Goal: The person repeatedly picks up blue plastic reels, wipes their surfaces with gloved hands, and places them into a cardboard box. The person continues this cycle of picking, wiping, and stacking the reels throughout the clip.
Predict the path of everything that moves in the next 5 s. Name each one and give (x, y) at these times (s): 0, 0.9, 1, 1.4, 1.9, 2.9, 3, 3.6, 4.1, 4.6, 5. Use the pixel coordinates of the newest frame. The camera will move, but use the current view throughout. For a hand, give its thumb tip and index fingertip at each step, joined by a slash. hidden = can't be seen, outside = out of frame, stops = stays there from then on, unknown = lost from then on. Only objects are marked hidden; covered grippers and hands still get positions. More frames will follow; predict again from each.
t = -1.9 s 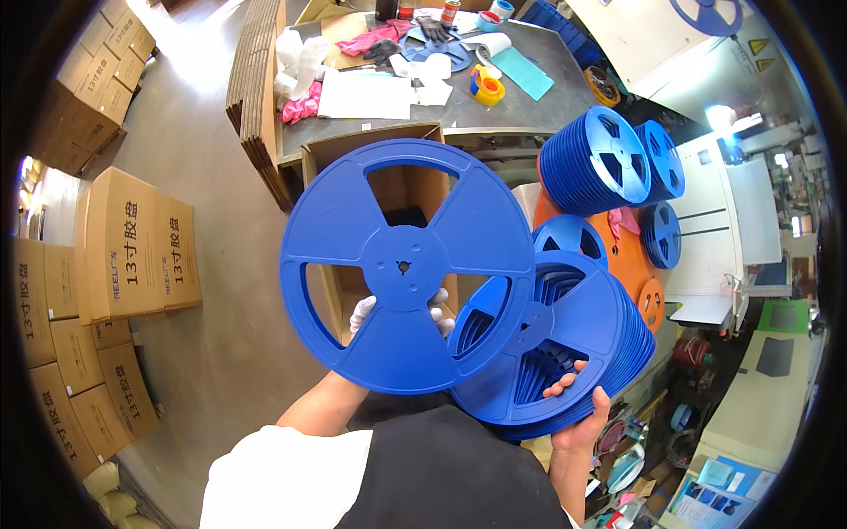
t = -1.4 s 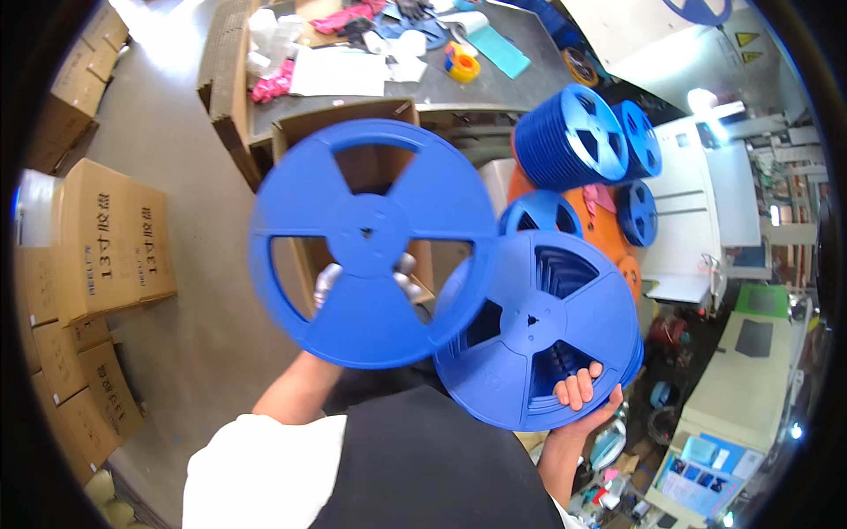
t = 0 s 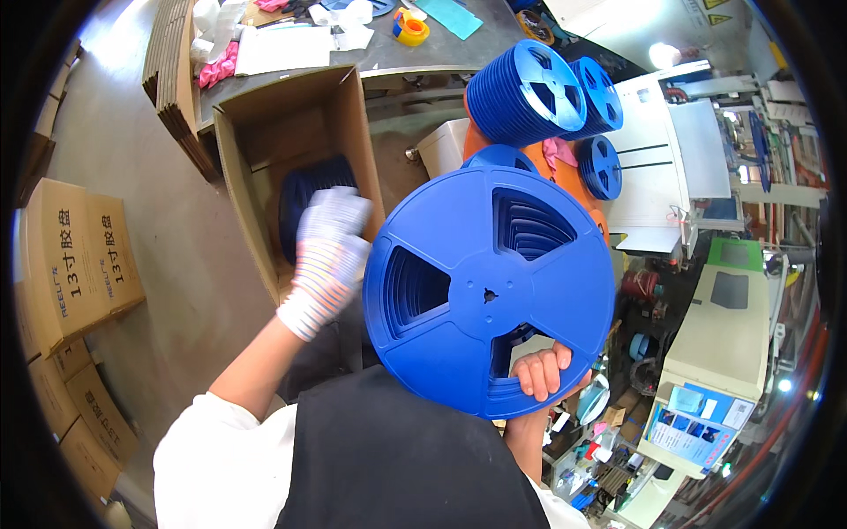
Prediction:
stack of blue plastic reels: (491, 295) (496, 305) (493, 303) (500, 297) (490, 277) (483, 289) (486, 289) (495, 292) (495, 296) (499, 271) (479, 272)
blue plastic reel: (490, 295) (495, 303) (493, 303) (501, 294) (401, 235) (303, 212) (280, 220) hidden hidden hidden hidden
blue plastic reel: hidden hidden hidden hidden hidden hidden hidden (494, 296) (494, 297) (499, 266) (346, 219)
left hand: (360, 251)/(356, 215) (481, 316)/(501, 277) (508, 345)/(537, 308) (382, 226)/(374, 196) (405, 270)/(408, 230) (292, 235)/(331, 225) (289, 233)/(300, 224) (426, 287)/(438, 236) (476, 353)/(508, 318) (403, 267)/(409, 234) (364, 264)/(389, 230)
right hand: (592, 372)/(566, 365) (588, 386)/(561, 379) (588, 384)/(561, 377) (593, 374)/(567, 364) (532, 338)/(506, 303) (564, 345)/(543, 328) (567, 349)/(544, 333) (594, 377)/(566, 374) (587, 382)/(559, 378) (597, 347)/(570, 344) (537, 327)/(506, 304)

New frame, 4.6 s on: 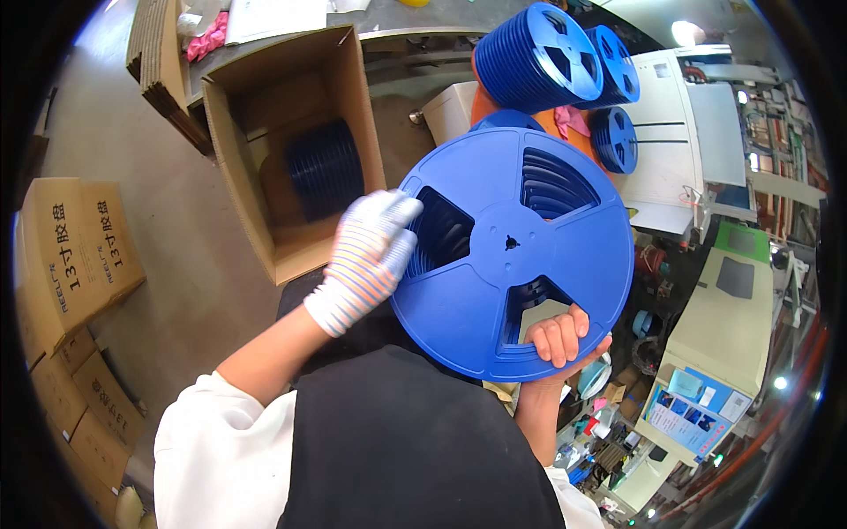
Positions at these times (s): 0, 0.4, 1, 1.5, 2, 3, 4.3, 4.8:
stack of blue plastic reels: (511, 249) (490, 250) (494, 260) (480, 265) (502, 264) (486, 274) (514, 262) (494, 257)
blue plastic reel: (511, 243) (340, 191) (295, 186) (264, 199) hidden hidden hidden hidden
blue plastic reel: hidden hidden hidden hidden (502, 262) (486, 273) (333, 188) (311, 188)
left hand: (406, 242)/(412, 206) (360, 244)/(389, 202) (264, 221)/(342, 193) (271, 209)/(280, 196) (285, 193)/(284, 179) (488, 254)/(492, 203) (290, 220)/(375, 205) (279, 211)/(339, 197)
right hand: (612, 339)/(584, 333) (552, 316)/(518, 287) (566, 305)/(545, 291) (568, 313)/(549, 298) (608, 338)/(582, 338) (594, 360)/(568, 363) (568, 289)/(543, 276) (570, 286)/(546, 271)

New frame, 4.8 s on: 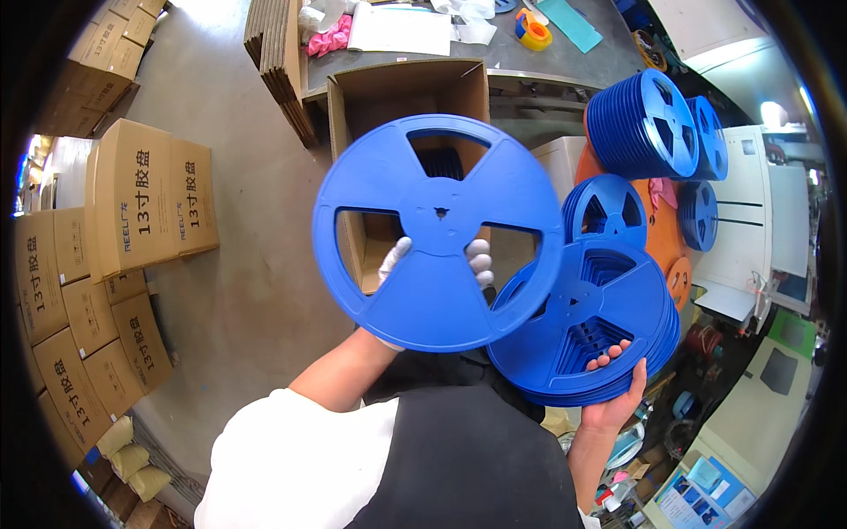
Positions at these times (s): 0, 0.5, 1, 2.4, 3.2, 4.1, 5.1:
stack of blue plastic reels: (585, 320) (580, 317) (572, 324) (583, 292) (590, 317) (574, 306) (567, 311)
blue plastic reel: (441, 221) (375, 214) hidden hidden hidden hidden hidden
blue plastic reel: hidden hidden (567, 334) (582, 283) (424, 215) (377, 207) hidden
left hand: (406, 235)/(465, 236) (371, 218)/(376, 222) (529, 306)/(545, 256) (526, 297)/(524, 246) (386, 246)/(460, 233) (371, 211)/(369, 207) (571, 380)/(608, 332)
right hand: (643, 359)/(626, 342) (660, 389)/(633, 371) (658, 410)/(632, 412) (671, 371)/(643, 361) (616, 360)/(610, 336) (620, 369)/(614, 343) (646, 393)/(631, 377)

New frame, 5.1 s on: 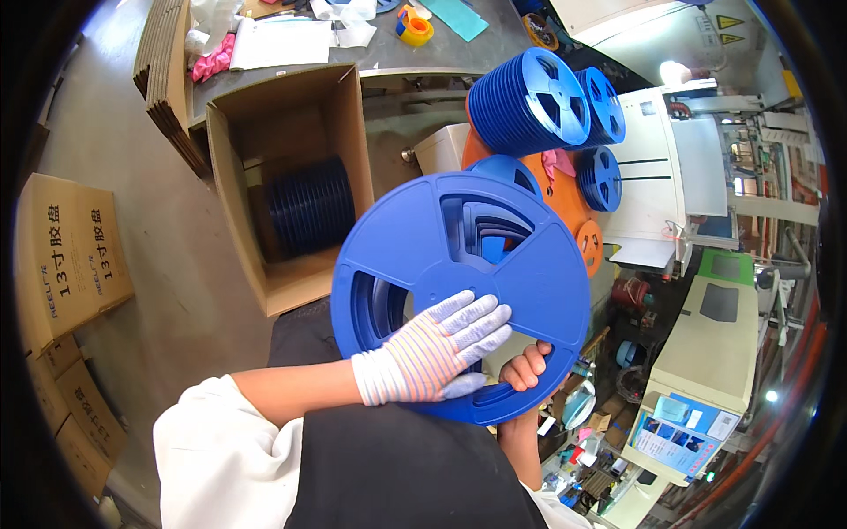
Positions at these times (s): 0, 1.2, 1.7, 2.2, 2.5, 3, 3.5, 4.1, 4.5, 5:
stack of blue plastic reels: (463, 298) (485, 277) (487, 299) (480, 309) (468, 301) (453, 290) (441, 299) (459, 288) (478, 265) (475, 282)
blue plastic reel: (461, 298) (404, 250) (306, 235) (291, 220) (258, 239) hidden hidden hidden hidden hidden
blue plastic reel: hidden hidden hidden hidden hidden (455, 288) (439, 299) (459, 285) (440, 260) (298, 219)
left hand: (478, 365)/(504, 312) (402, 285)/(404, 237) (273, 269)/(332, 254) (264, 243)/(321, 229) (259, 244)/(257, 239) (274, 221)/(277, 202) (471, 360)/(494, 315) (335, 265)/(333, 234) (433, 298)/(408, 235) (272, 256)/(340, 229)
right hand: (568, 360)/(545, 348) (522, 347)/(496, 312) (528, 331)/(503, 319) (548, 330)/(529, 319) (547, 332)/(528, 322) (561, 337)/(538, 324) (559, 339)/(531, 329) (565, 340)/(541, 324) (542, 331)/(499, 295) (540, 315)/(511, 300)

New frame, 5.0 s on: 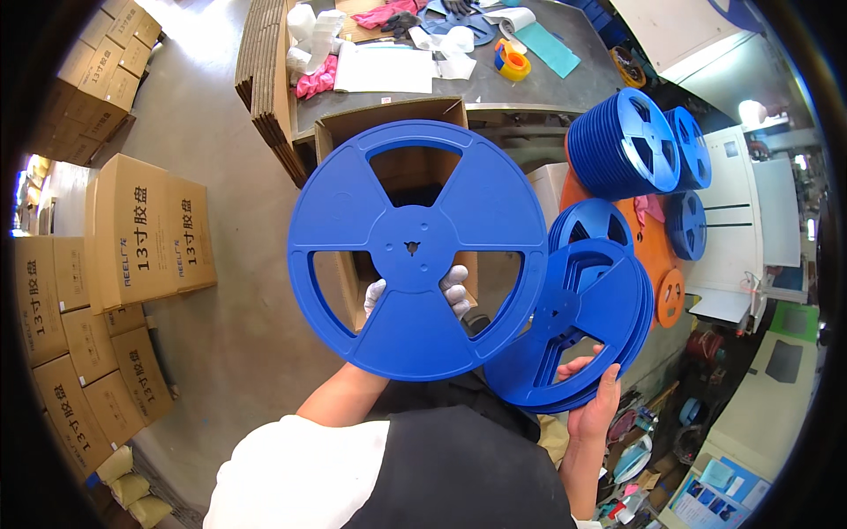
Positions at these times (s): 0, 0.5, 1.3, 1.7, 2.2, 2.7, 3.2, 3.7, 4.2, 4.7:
stack of blue plastic reels: (566, 325) (569, 334) (538, 305) (525, 308) (524, 325) (526, 323) (523, 307) (567, 314) (555, 318) (558, 309)
blue plastic reel: (413, 249) (411, 242) (485, 290) (511, 303) (515, 322) (520, 323) (512, 303) (451, 262) (343, 256) hidden
left hand: (384, 279)/(450, 263) (387, 268)/(452, 249) (442, 312)/(513, 312) (395, 263)/(412, 262) (482, 327)/(495, 297) (488, 317)/(504, 282) (421, 270)/(421, 251) (343, 259)/(351, 248) (338, 260)/(326, 235) (383, 260)/(368, 237)
right hand: (620, 363)/(596, 346) (629, 365)/(612, 354) (608, 349)/(584, 326) (603, 369)/(596, 354) (600, 385)/(588, 365) (601, 393)/(590, 372) (616, 372)/(599, 350) (611, 354)/(601, 337) (615, 354)/(601, 334) (636, 368)/(618, 360)

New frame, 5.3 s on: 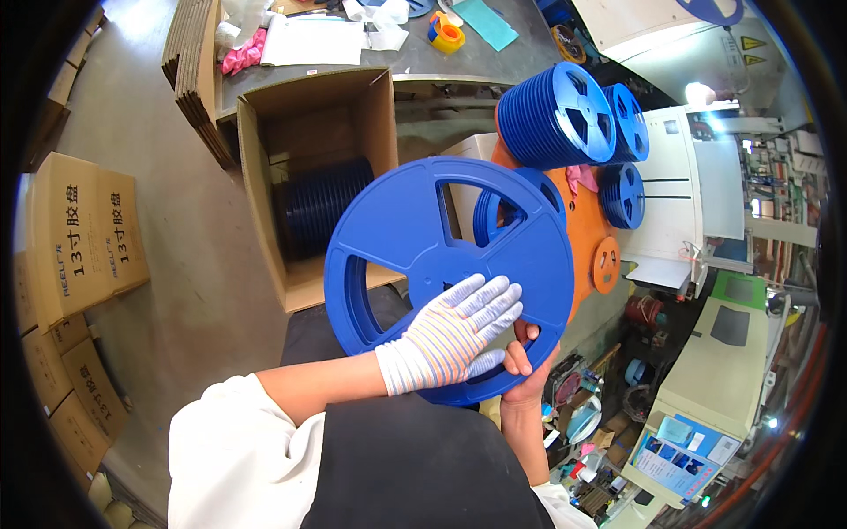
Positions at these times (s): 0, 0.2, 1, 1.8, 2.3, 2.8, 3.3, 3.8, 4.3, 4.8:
stack of blue plastic reels: (450, 283) (451, 284) (445, 282) (466, 297) (460, 295) (456, 289) (481, 280) (489, 270) (500, 268) (504, 286)
blue plastic reel: (447, 284) (449, 286) (442, 282) (466, 298) (462, 296) (456, 288) (481, 275) (489, 268) (468, 262) (340, 241)
left hand: (496, 352)/(515, 299) (471, 299)/(481, 248) (473, 308)/(496, 278) (438, 268)/(443, 229) (431, 293)/(446, 264) (445, 274)/(457, 236) (434, 374)/(463, 347) (383, 245)/(385, 207) (462, 311)/(432, 238) (310, 273)/(374, 259)
right hand: (559, 330)/(535, 332) (559, 333)/(528, 339) (552, 332)/(523, 343) (555, 343)/(535, 353) (556, 342)/(535, 351) (551, 335)/(532, 342) (568, 326)/(549, 329) (580, 331)/(558, 334) (569, 343)/(517, 319) (586, 328)/(565, 306)

